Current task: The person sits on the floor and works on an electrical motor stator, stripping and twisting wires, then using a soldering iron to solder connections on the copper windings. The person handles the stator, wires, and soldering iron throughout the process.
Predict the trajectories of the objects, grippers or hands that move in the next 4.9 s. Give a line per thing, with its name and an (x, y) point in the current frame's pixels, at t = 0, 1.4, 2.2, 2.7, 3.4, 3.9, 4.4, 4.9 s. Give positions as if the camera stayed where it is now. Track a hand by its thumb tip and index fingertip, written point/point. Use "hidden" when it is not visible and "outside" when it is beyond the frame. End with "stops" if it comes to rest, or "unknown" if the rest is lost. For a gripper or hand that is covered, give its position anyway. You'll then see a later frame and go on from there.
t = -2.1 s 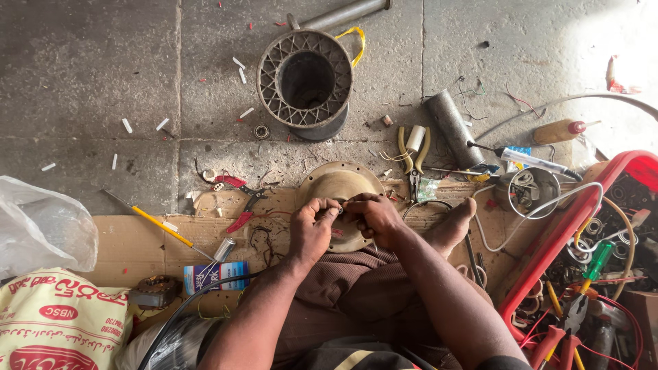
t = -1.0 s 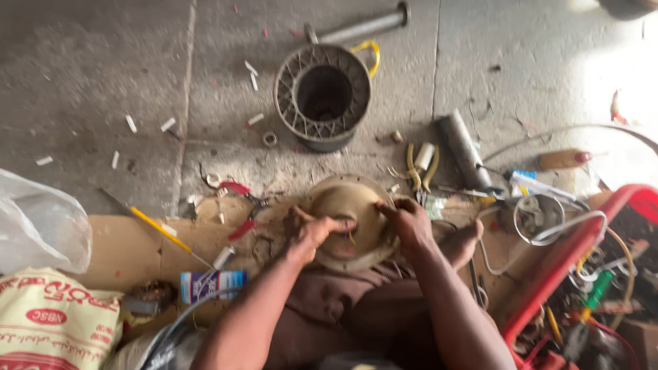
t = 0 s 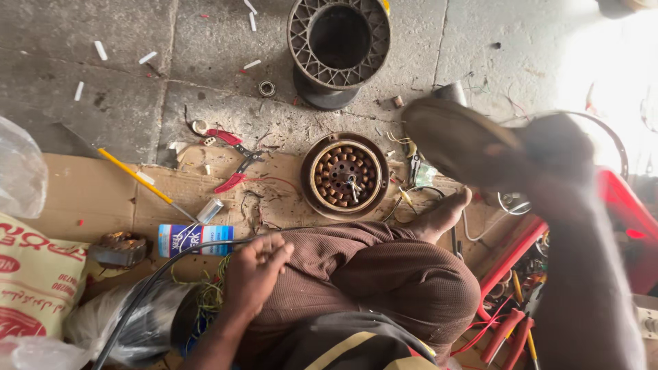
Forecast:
round tan motor cover with bearing: (463, 142) (391, 108) stops
motor stator with copper windings in round housing: (345, 176) (345, 176) (345, 176) (345, 176) (342, 173) (344, 174) (318, 212) (362, 299)
brass-coloured metal rotor ring: (345, 176) (345, 160) (347, 165) (346, 166) (377, 123) (390, 108) (389, 121) (389, 121)
left hand: (295, 241)/(289, 235) (332, 137)/(316, 125) (333, 149)/(320, 145) (325, 153)/(309, 151) (314, 146)/(298, 141) (336, 166)/(318, 157) (309, 246)/(309, 233) (365, 308)/(358, 278)
right hand: (489, 152)/(509, 154) (367, 149)/(372, 136) (359, 139)/(374, 133) (360, 139)/(373, 141) (389, 120)/(392, 124) (401, 111)/(404, 124) (360, 203)/(348, 187) (435, 343)/(419, 289)

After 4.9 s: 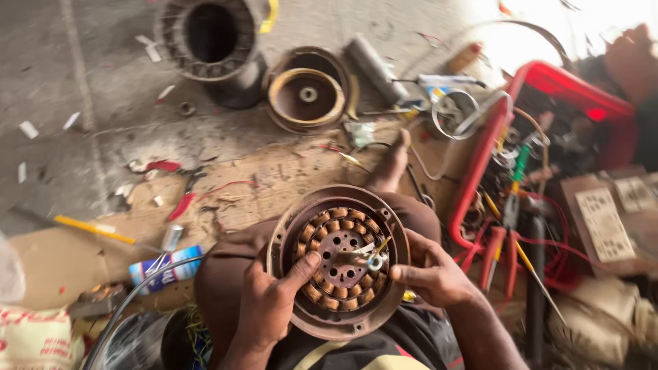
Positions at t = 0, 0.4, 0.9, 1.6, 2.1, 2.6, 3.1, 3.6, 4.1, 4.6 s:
motor stator with copper windings in round housing: (338, 261) (352, 251) (354, 251) (356, 250) (332, 246) stops
left hand: (311, 258)/(305, 236) (341, 240)/(336, 223) (349, 241)/(340, 216) (348, 241)/(338, 213) (320, 236)/(311, 217) (315, 237)/(303, 213) stops
right hand: (394, 270)/(376, 231) (401, 274)/(387, 233) (399, 274)/(387, 232) (401, 272)/(388, 230) (383, 271)/(383, 241) (360, 277)/(368, 228) (361, 291)/(359, 242) (355, 288)/(372, 232) (349, 291)/(346, 246) (351, 290)/(345, 252)

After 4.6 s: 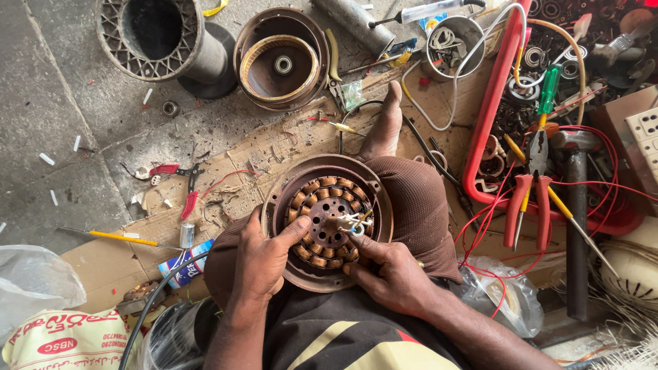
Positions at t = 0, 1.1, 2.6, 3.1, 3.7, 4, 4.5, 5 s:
right hand: (350, 269)/(340, 232) (392, 235)/(394, 199) (381, 235)/(380, 213) (380, 217)/(379, 209) (379, 201)/(377, 202) (387, 209)/(377, 203) (385, 208)/(378, 199) (372, 209)/(365, 197)

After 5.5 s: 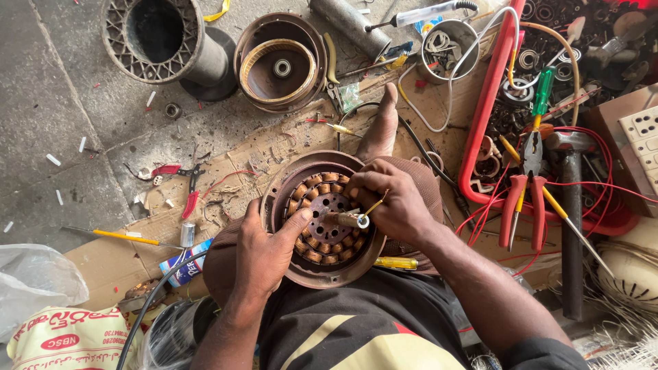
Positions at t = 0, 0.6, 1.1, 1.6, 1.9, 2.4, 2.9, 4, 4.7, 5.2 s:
left hand: (306, 213)/(284, 195) (303, 207)/(285, 193) (302, 207)/(283, 192) (302, 207)/(285, 193) (303, 208)/(285, 196) (303, 202)/(287, 194) (302, 205)/(285, 193) (280, 197)/(285, 192) (291, 212)/(288, 185) (291, 209)/(286, 183)
right hand: (356, 194)/(350, 187) (391, 222)/(382, 208) (362, 254)/(354, 213) (363, 259)/(357, 250) (380, 252)/(381, 250) (381, 247)/(385, 248) (378, 245)/(382, 244) (378, 238)/(380, 236) stops

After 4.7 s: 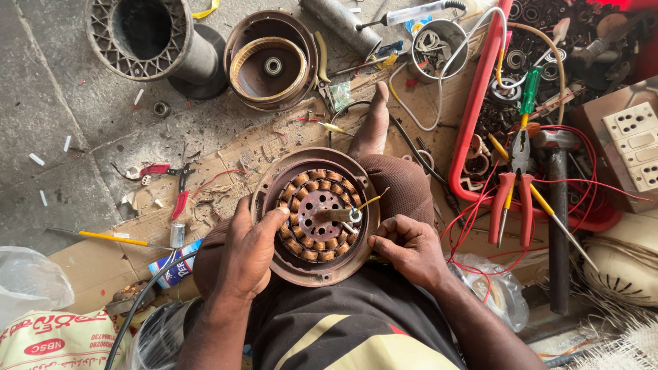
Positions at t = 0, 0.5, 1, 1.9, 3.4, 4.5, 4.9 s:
motor stator with copper windings in round housing: (316, 216) (316, 216) (317, 216) (324, 221) (299, 219) (375, 186) (339, 199)
left hand: (281, 211)/(278, 185) (281, 208)/(276, 183) (283, 205)/(278, 191) (300, 220)/(283, 223) (284, 220)/(253, 207) (417, 241)/(353, 187) (343, 191)/(321, 183)
right hand: (369, 236)/(372, 236) (368, 238)/(372, 236) (368, 236)/(371, 236) (371, 229)/(368, 216) (564, 194)/(568, 186) (495, 147)/(502, 132) (353, 118)/(356, 75)

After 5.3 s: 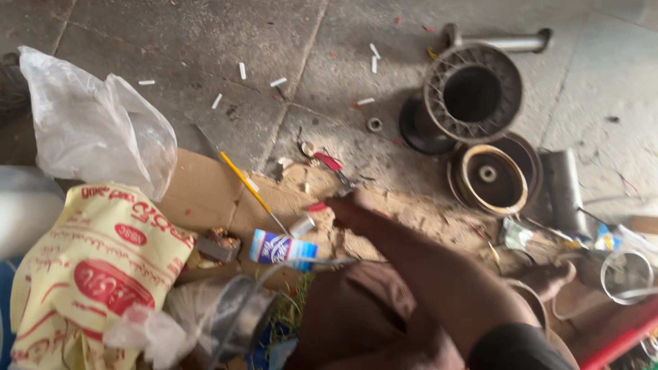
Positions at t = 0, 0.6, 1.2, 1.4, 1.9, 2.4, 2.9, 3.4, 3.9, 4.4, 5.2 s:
motor stator with copper windings in round housing: (526, 303) (505, 324) (486, 343) (484, 340) (488, 339) (512, 351) (516, 353) (497, 341) (504, 352) (507, 355) (507, 358)
red-handled wire stripper: (335, 182) (351, 179) outside outside outside outside outside outside outside outside outside
left hand: (505, 336)/(476, 307) (518, 364)/(488, 320) (496, 336)/(475, 288) (492, 330)/(475, 287) (495, 334)/(482, 282) (519, 350)/(512, 302) (520, 352)/(517, 300) (493, 333)/(496, 287) (512, 332)/(502, 294) (515, 336)/(504, 294) (514, 339)/(502, 291)
right hand: (309, 189)/(327, 197) (338, 169)/(341, 175) outside outside outside outside outside outside outside outside/(501, 369) outside

